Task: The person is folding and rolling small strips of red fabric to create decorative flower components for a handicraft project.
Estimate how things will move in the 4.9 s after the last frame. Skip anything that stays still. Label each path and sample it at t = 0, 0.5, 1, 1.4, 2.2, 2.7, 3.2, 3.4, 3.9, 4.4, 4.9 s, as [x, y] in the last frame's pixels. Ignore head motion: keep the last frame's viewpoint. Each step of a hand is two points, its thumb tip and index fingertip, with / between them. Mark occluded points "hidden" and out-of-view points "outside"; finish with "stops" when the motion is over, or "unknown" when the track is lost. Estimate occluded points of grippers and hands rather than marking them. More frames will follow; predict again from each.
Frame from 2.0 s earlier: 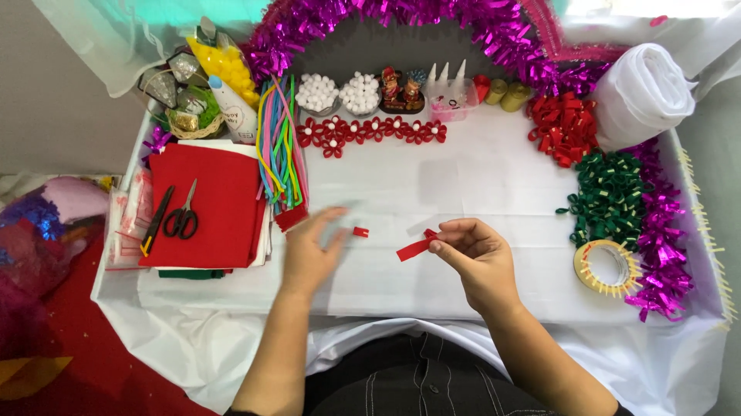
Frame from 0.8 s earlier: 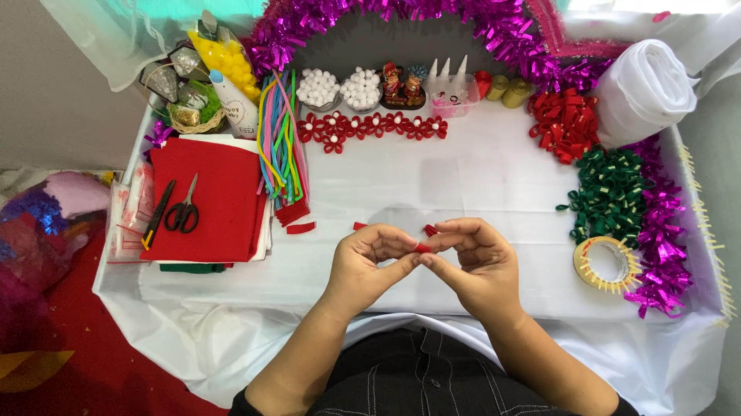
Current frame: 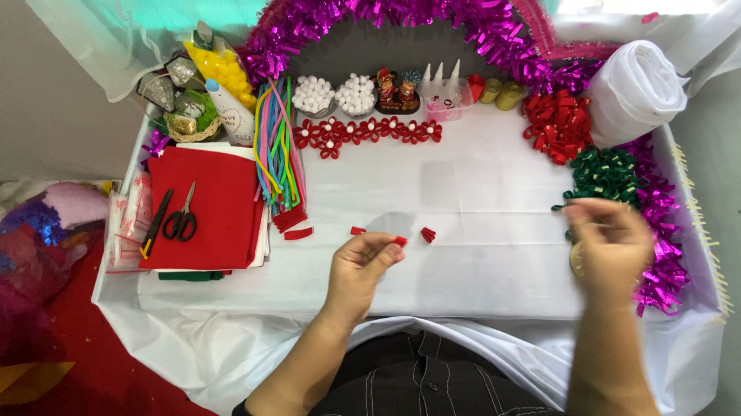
red fabric strip folded into a petal: [399, 242] [383, 235] [372, 236] [370, 235] [412, 227] [424, 237] [426, 237] [426, 239] [428, 248] [419, 256] [430, 258]
left hand: [397, 250]/[394, 240] [380, 241]/[382, 236] [369, 242]/[369, 237] [368, 242]/[368, 237] [412, 233]/[412, 223] [430, 241]/[427, 231] [430, 243]/[427, 232] [431, 245]/[428, 232] [429, 246]/[426, 239] [425, 255]/[422, 257] [427, 260]/[424, 263]
right hand: [570, 207]/[582, 204] [629, 249]/[629, 239] [619, 239]/[614, 243] [621, 237]/[616, 243] [480, 232]/[480, 225] [438, 243]/[438, 235] [437, 234]/[437, 231] [434, 234]/[439, 233] [444, 237]/[446, 245] [442, 255]/[437, 254] [450, 262]/[440, 255]

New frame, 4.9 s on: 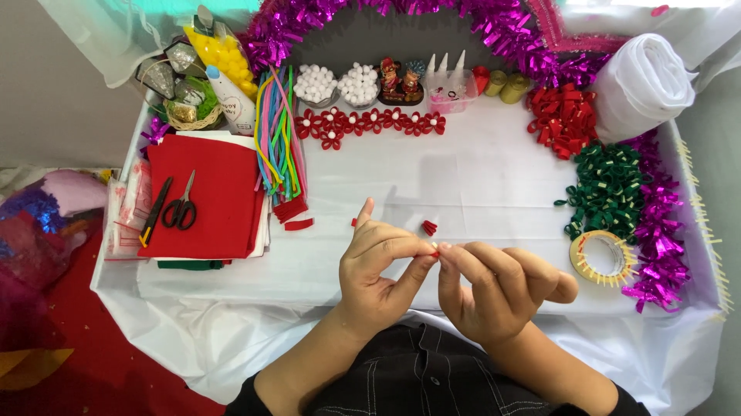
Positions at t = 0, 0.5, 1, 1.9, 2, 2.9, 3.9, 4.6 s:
red fabric strip folded into a petal: [435, 251] [437, 254] [422, 248] [379, 213] [376, 213] [421, 244] [421, 249] [330, 209]
cluster of red fabric petals: [430, 228] [430, 228] [430, 228] [429, 226] [432, 224] [431, 252] [426, 257] [450, 220]
left hand: [432, 253]/[429, 256] [435, 255]/[434, 248] [429, 249]/[430, 247] [379, 219]/[377, 213] [377, 218]/[372, 216] [423, 262]/[410, 249] [423, 250]/[422, 235] [322, 208]/[323, 202]
right hand: [455, 255]/[446, 248] [441, 260]/[451, 252] [449, 254]/[446, 242] [430, 235]/[434, 216] [431, 230]/[432, 221] [438, 256]/[431, 246] [435, 246]/[425, 242] [441, 225]/[450, 217]

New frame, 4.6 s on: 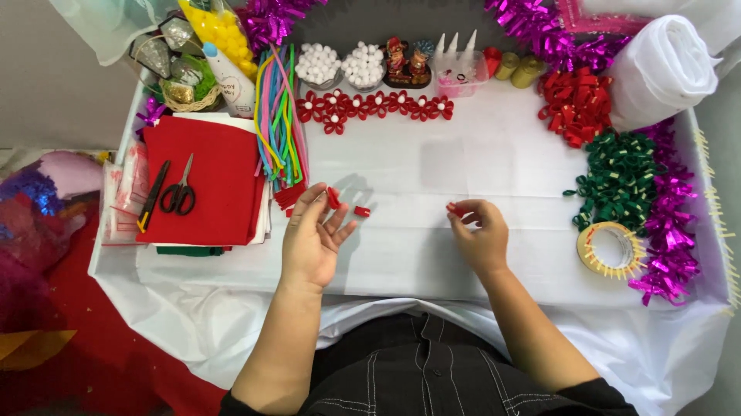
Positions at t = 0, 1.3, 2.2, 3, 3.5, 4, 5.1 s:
red fabric strip folded into a petal: [332, 198] [352, 218] [346, 227] [364, 214] [356, 216] [394, 226] [413, 254]
cluster of red fabric petals: [455, 209] [448, 216] [448, 216] [448, 216] [447, 213] [437, 249] [435, 266]
left hand: [324, 196]/[325, 190] [346, 216]/[353, 197] [339, 219]/[349, 204] [375, 223]/[368, 203] [352, 217]/[342, 203] [396, 237]/[393, 219] [422, 264]/[421, 244]
right hand: [446, 215]/[455, 207] outside [633, 230]/[628, 235] [578, 196]/[577, 192] [445, 226]/[457, 196] [427, 260]/[467, 204] [431, 274]/[492, 224]

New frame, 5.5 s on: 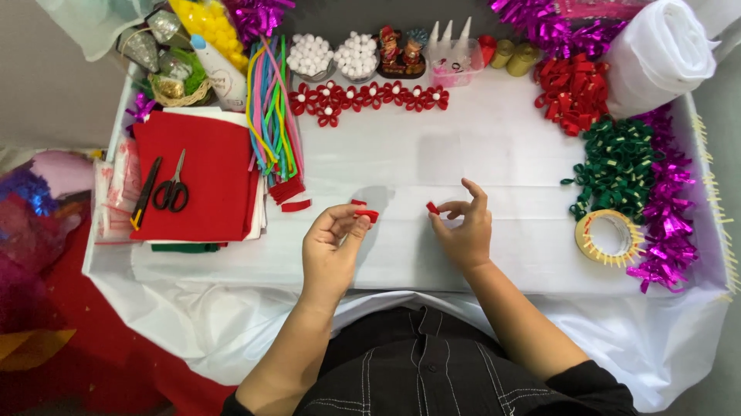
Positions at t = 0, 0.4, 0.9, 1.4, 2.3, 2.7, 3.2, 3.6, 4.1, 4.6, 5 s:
red fabric strip folded into a petal: [367, 216] [372, 216] [381, 224] [406, 249] [398, 251] [394, 246] [397, 247] [408, 245] [425, 248] stops
left hand: [367, 218]/[363, 207] [373, 220]/[369, 209] [382, 224]/[380, 217] [418, 253]/[416, 243] [416, 250]/[408, 245] [413, 245]/[406, 246] [417, 249]/[410, 250] [418, 248]/[422, 235] [428, 261]/[418, 241] [425, 265]/[416, 251] [421, 258]/[420, 252]
right hand: [435, 216]/[463, 183] [429, 226]/[460, 185] [445, 218]/[445, 207] [424, 258]/[424, 248] [421, 261]/[416, 246] [419, 263]/[415, 242] [420, 254]/[422, 244] [440, 242]/[438, 247] [433, 251]/[431, 253] [427, 262]/[427, 260] [428, 257]/[429, 259]

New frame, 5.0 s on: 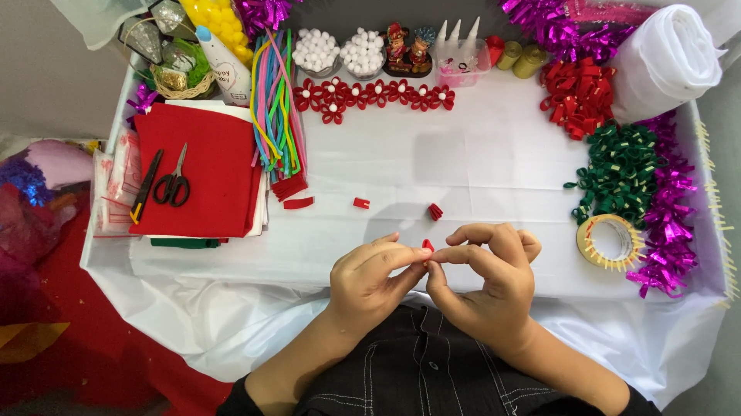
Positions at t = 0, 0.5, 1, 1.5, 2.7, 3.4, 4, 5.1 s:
red fabric strip folded into a petal: [427, 250] [437, 258] [430, 257] [401, 236] [430, 228] [440, 232] [439, 241] [438, 250]
cluster of red fabric petals: [434, 211] [434, 211] [434, 211] [437, 210] [446, 258] [438, 250] stops
left hand: [425, 260]/[425, 253] [439, 287]/[432, 261] [419, 262]/[419, 249] [391, 244]/[387, 235] [417, 237]/[412, 232] [426, 245]/[423, 235] [425, 257]/[426, 248] [433, 260]/[429, 245]
right hand: [432, 259]/[434, 261] [433, 265]/[445, 236] [452, 242]/[463, 218] [432, 214]/[437, 206] [444, 273]/[448, 261] [444, 260]/[447, 251] [442, 260]/[449, 252] [442, 266]/[469, 211]

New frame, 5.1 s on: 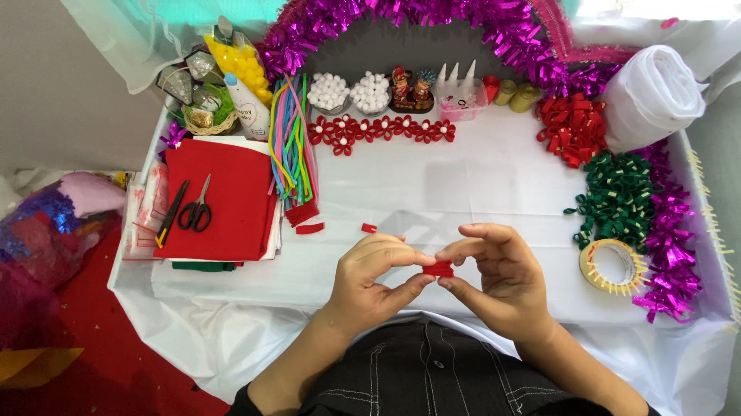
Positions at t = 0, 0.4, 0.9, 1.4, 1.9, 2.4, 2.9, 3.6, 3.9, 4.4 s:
red fabric strip folded into a petal: [438, 268] [436, 266] [431, 265] [426, 253] [437, 253] [440, 247] [442, 250] [447, 258] [444, 258] [428, 232]
cluster of red fabric petals: [438, 272] [436, 269] [431, 268] [425, 259] [436, 258] [440, 253] [440, 258] [447, 264] [444, 265] [428, 233]
left hand: [434, 277]/[429, 263] [434, 273]/[431, 254] [430, 275]/[426, 259] [423, 261]/[422, 253] [434, 265]/[432, 249] [439, 259]/[436, 246] [444, 268]/[435, 229] [448, 277]/[439, 253] [441, 273]/[432, 259] [365, 238]/[365, 216]
right hand: [443, 284]/[465, 232] [439, 278]/[459, 231] [436, 281]/[459, 242] [439, 281]/[461, 234] [444, 268]/[463, 235] [447, 264]/[466, 228] [451, 256]/[452, 216] [448, 276]/[470, 231] [449, 275]/[471, 238] [432, 241]/[436, 218]

